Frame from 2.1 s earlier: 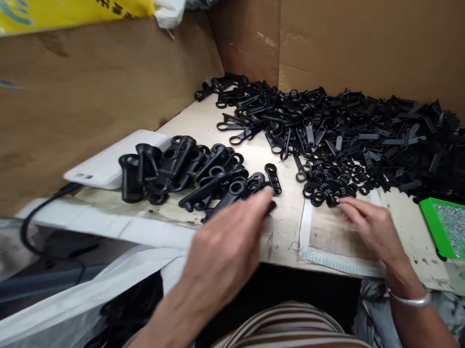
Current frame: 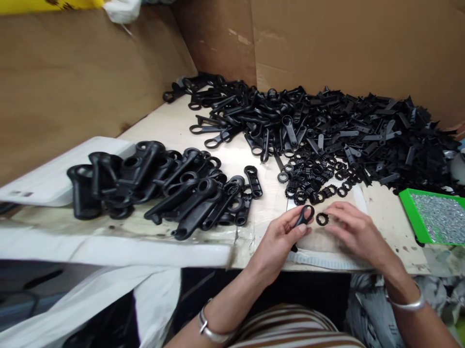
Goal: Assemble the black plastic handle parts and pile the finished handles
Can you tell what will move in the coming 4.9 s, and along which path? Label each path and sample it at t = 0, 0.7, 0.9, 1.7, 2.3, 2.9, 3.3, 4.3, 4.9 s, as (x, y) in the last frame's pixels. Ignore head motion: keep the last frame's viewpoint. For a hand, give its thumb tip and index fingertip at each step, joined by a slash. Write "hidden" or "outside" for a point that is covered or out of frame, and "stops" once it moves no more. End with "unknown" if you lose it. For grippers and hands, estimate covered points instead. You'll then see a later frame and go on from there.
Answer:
black plastic handle: (301, 223) (298, 225) (299, 226) (304, 225) (299, 227) (248, 212) (207, 199) stops
small black plastic ring: (322, 219) (327, 212) (326, 216) (312, 215) (302, 223) hidden hidden hidden hidden
black plastic handle: hidden hidden hidden hidden hidden (289, 135) (305, 169) (304, 230) (300, 229)
small black plastic ring: hidden hidden hidden hidden hidden hidden hidden (339, 208) (309, 217)
left hand: (313, 224)/(309, 208) (310, 227)/(306, 210) (310, 228)/(309, 210) (312, 234)/(317, 205) (297, 230)/(310, 219) (205, 199)/(229, 180) (279, 203)/(271, 173) (322, 230)/(318, 218) (319, 233)/(322, 210)
right hand: (328, 221)/(320, 214) (330, 216)/(319, 213) (325, 220)/(319, 211) (313, 221)/(311, 210) (302, 227)/(293, 229) (290, 143)/(293, 138) (307, 189)/(304, 193) (342, 208)/(334, 204) (314, 223)/(307, 212)

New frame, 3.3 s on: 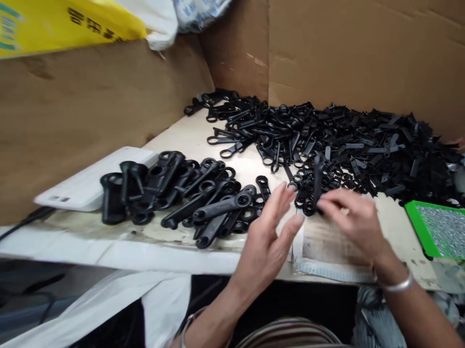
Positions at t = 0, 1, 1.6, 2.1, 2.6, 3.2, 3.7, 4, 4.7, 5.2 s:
black plastic handle: (318, 181) (316, 239) (313, 238) (314, 238) (312, 238) (272, 222) (237, 209) (216, 201) stops
small black plastic ring: hidden (348, 219) (320, 226) (322, 228) (321, 231) hidden hidden hidden hidden hidden
black plastic handle: hidden hidden hidden hidden hidden (320, 157) (347, 176) (341, 210) (309, 241) (309, 240)
small black plastic ring: hidden hidden hidden hidden hidden hidden hidden hidden (346, 201) (345, 219)
left hand: (295, 212)/(286, 184) (334, 240)/(329, 228) (331, 243)/(332, 220) (325, 248)/(333, 226) (317, 248)/(322, 225) (227, 190)/(233, 172) (234, 179)/(234, 169) (279, 207)/(281, 197) (324, 239)/(323, 227) (324, 240)/(321, 224)
right hand: (320, 200)/(316, 203) (350, 219)/(342, 214) (325, 233)/(318, 221) (327, 240)/(318, 226) (326, 243)/(319, 229) (326, 159)/(326, 157) (353, 172)/(355, 177) (345, 234)/(339, 230) (346, 205)/(341, 208) (347, 223)/(341, 220)

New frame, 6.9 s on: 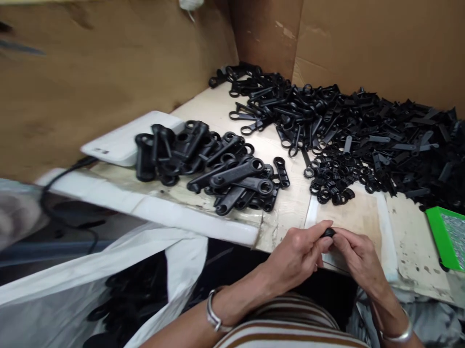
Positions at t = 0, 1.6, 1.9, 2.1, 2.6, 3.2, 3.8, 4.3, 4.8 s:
black plastic handle: (327, 234) (239, 210) stops
black plastic handle: hidden (317, 118) (337, 218) (340, 226) (327, 230) (326, 221) (320, 218) (254, 167) (245, 171)
small black plastic ring: hidden hidden hidden (352, 218) (341, 213) (333, 215) (324, 216) hidden hidden
left hand: (328, 240)/(334, 226) (316, 118)/(327, 124) (344, 199)/(350, 198) (342, 202)/(350, 201) (356, 233)/(351, 211) (333, 235)/(343, 205) (326, 223)/(334, 213) (250, 169)/(260, 151) (233, 140)/(237, 132)

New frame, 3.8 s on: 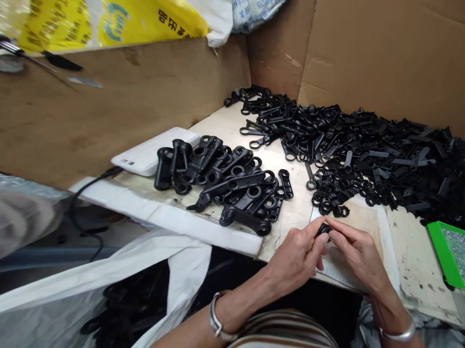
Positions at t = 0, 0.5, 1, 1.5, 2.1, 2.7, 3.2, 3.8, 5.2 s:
black plastic handle: (322, 230) (263, 180) (253, 184) stops
black plastic handle: hidden hidden (335, 160) (351, 235) (329, 228) (325, 225) (330, 225) (327, 223) hidden
small black plastic ring: hidden hidden hidden hidden (359, 225) (364, 223) (338, 213) (334, 221) hidden
left hand: (328, 235)/(335, 225) (261, 183)/(269, 167) (245, 156)/(249, 149) (351, 226)/(353, 226) (341, 227)/(332, 217) (339, 226)/(332, 208) (344, 232)/(344, 209) (333, 234)/(341, 222) (224, 170)/(226, 151)
right hand: (329, 230)/(322, 219) (326, 168)/(326, 167) (339, 165)/(342, 166) (365, 226)/(356, 219) (364, 220)/(353, 220) (365, 227)/(358, 223) (344, 222)/(336, 209) (342, 227)/(336, 211) (269, 153)/(272, 147)

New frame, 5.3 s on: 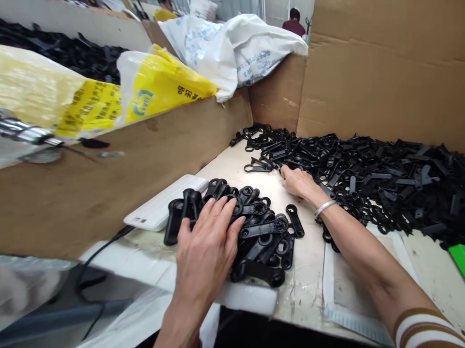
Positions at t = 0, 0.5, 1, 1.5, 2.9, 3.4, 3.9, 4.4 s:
black plastic handle: (282, 171) (340, 184) (372, 221) (362, 280) (354, 274) (352, 265) (346, 270) (216, 197)
small black plastic ring: hidden hidden hidden (386, 228) (360, 260) (356, 259) (349, 267) hidden
left hand: (239, 218)/(240, 198) (278, 233)/(285, 217) (341, 262)/(345, 247) (368, 293)/(373, 285) (374, 286)/(364, 252) (357, 289)/(362, 249) (354, 288)/(360, 266) (220, 201)/(224, 191)
right hand: (282, 184)/(284, 177) (351, 187)/(342, 186) (378, 220)/(366, 211) (390, 234)/(381, 232) (361, 269)/(353, 252) (359, 273)/(356, 253) (353, 273)/(338, 272) (326, 198)/(321, 203)

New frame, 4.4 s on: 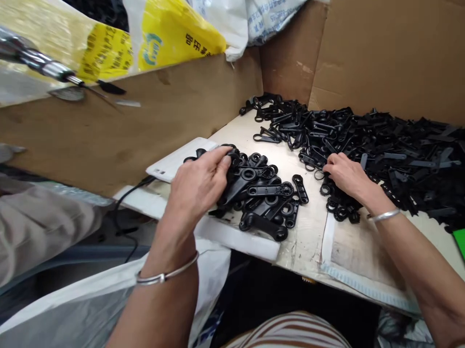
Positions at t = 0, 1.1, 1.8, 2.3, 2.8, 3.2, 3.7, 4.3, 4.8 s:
black plastic handle: (228, 155) (225, 175) (225, 175) (225, 175) (225, 175) (225, 175) hidden hidden hidden
black plastic handle: (323, 173) (356, 240) (351, 237) (351, 236) (353, 241) (340, 223) (232, 156) hidden hidden
small black plastic ring: hidden (389, 205) (376, 222) (358, 224) (359, 241) hidden hidden hidden hidden
small black plastic ring: hidden hidden hidden hidden hidden hidden (396, 210) (391, 224) (401, 228)
left hand: (231, 158)/(236, 151) (369, 246)/(358, 230) (364, 246)/(358, 225) (366, 250)/(368, 222) (357, 248)/(363, 244) (327, 233)/(336, 218) (231, 159)/(228, 157) (322, 155)/(325, 161) (352, 167)/(356, 176)
right hand: (334, 173)/(328, 177) (389, 208)/(385, 203) (374, 225)/(368, 222) (361, 233)/(355, 221) (366, 245)/(357, 229) (375, 223)/(365, 217) (397, 210)/(389, 211) (389, 227)/(383, 222) (407, 230)/(393, 220)

